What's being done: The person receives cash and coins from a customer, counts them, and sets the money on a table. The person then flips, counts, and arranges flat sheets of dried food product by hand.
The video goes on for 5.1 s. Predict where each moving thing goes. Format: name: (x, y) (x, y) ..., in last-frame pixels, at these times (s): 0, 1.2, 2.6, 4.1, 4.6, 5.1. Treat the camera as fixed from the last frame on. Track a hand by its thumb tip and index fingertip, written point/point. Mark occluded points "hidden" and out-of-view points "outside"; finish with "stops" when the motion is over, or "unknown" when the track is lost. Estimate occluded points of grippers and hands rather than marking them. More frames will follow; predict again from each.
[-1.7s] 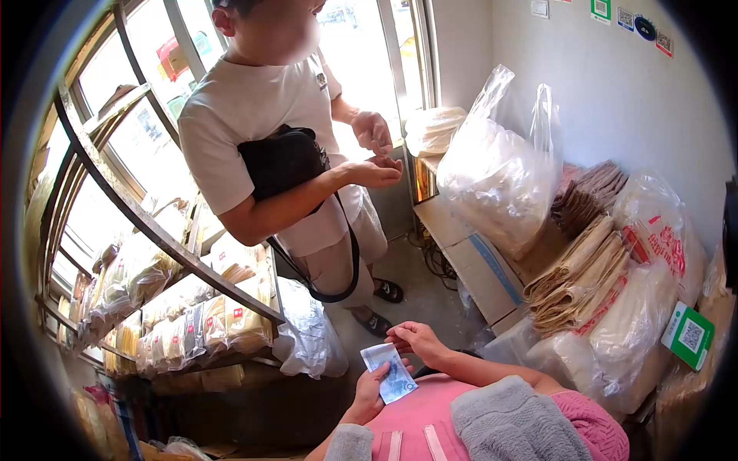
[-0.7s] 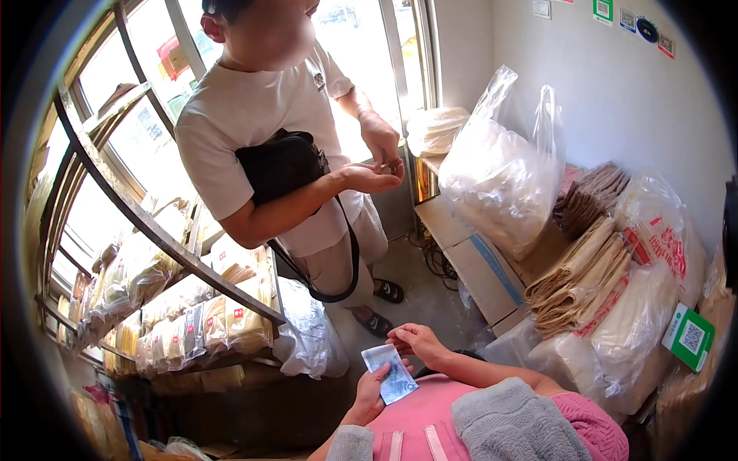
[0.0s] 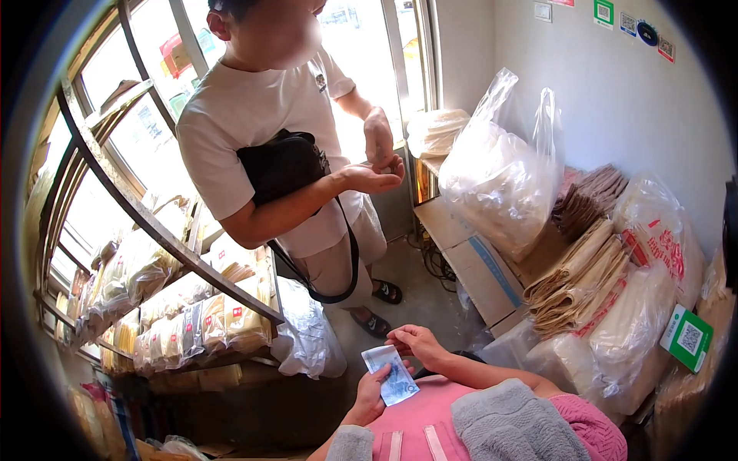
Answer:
blue banknote: hidden (390, 373) (391, 374) (384, 335) (385, 336) (384, 342)

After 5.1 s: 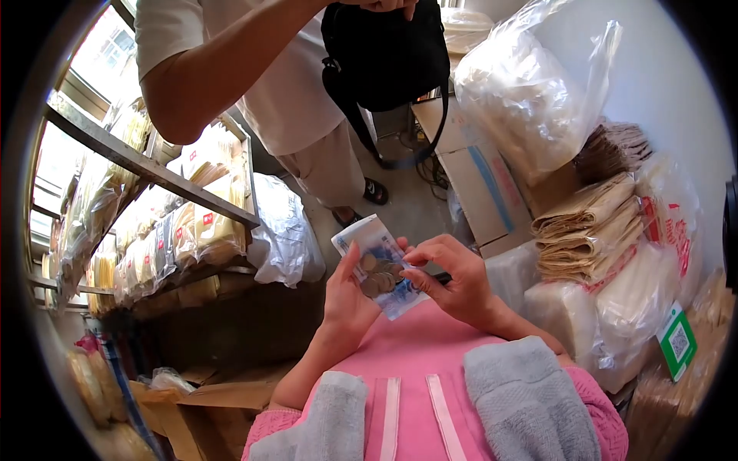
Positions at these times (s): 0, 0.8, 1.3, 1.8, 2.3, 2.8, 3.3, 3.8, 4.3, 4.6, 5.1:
blue banknote: (381, 266) (396, 287) (417, 293) (406, 294) (395, 294) (396, 297) stops
handful of silver coins: (378, 272) (393, 291) (411, 298) (401, 299) (392, 300) (391, 304) (392, 304) (398, 310) stops
left hand: (351, 243)/(383, 233) (373, 257)/(404, 253) (400, 268)/(429, 259) unknown
right hand: (412, 273)/(414, 256) (483, 303)/(417, 289) unknown

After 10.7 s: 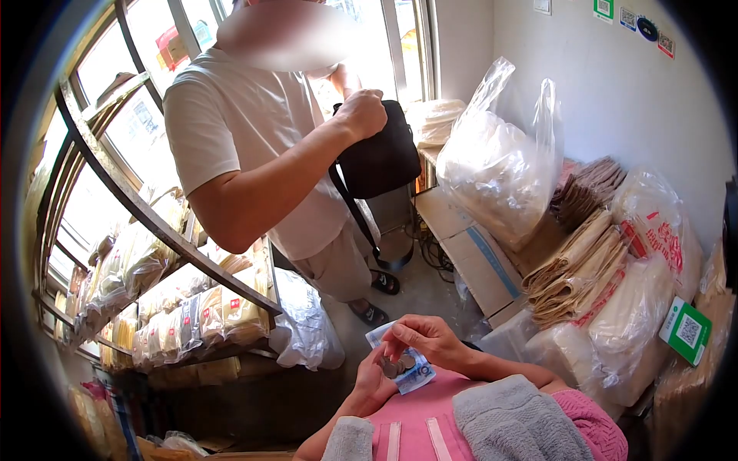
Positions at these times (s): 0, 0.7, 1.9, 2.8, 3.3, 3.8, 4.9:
right hand: (399, 328)/(386, 339) (399, 325)/(385, 336) (399, 328)/(385, 339) (400, 329)/(387, 340) (399, 329)/(386, 340) (407, 289)/(377, 301) (407, 284)/(383, 296)

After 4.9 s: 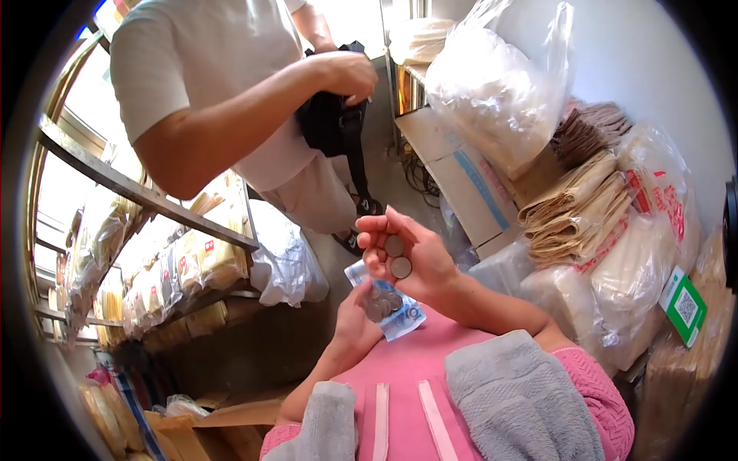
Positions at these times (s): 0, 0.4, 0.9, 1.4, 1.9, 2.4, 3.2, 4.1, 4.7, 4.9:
left hand: (371, 280)/(386, 274) (366, 279)/(380, 270) (360, 273)/(386, 264) (352, 272)/(381, 261) stops
right hand: (395, 210)/(364, 226) (371, 239)/(351, 262) (386, 228)/(367, 247) (391, 292)/(375, 280) (398, 308)/(382, 298) (403, 310)/(387, 295) (387, 313)/(376, 305) (397, 307)/(392, 289) (398, 292)/(396, 287) (395, 291)/(397, 287)

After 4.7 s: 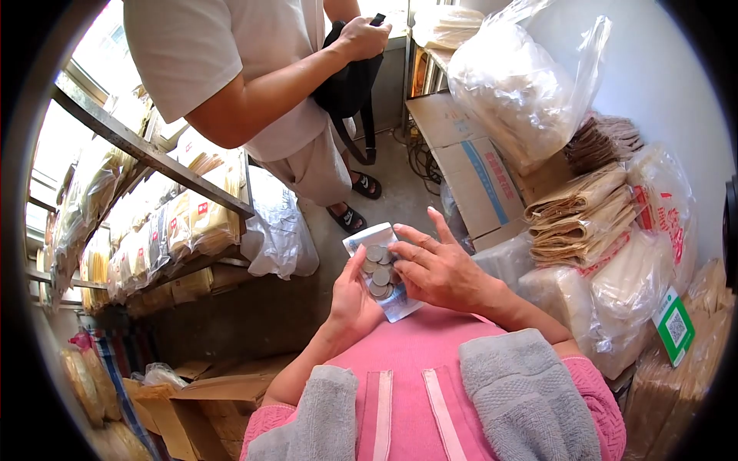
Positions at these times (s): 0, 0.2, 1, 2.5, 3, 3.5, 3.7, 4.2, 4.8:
right hand: (408, 272)/(408, 266) (406, 270)/(409, 267) (393, 258)/(384, 246) (396, 271)/(401, 253) (394, 273)/(404, 256) (398, 271)/(408, 257) (398, 263)/(408, 250) (394, 283)/(401, 265) (383, 287)/(376, 238)

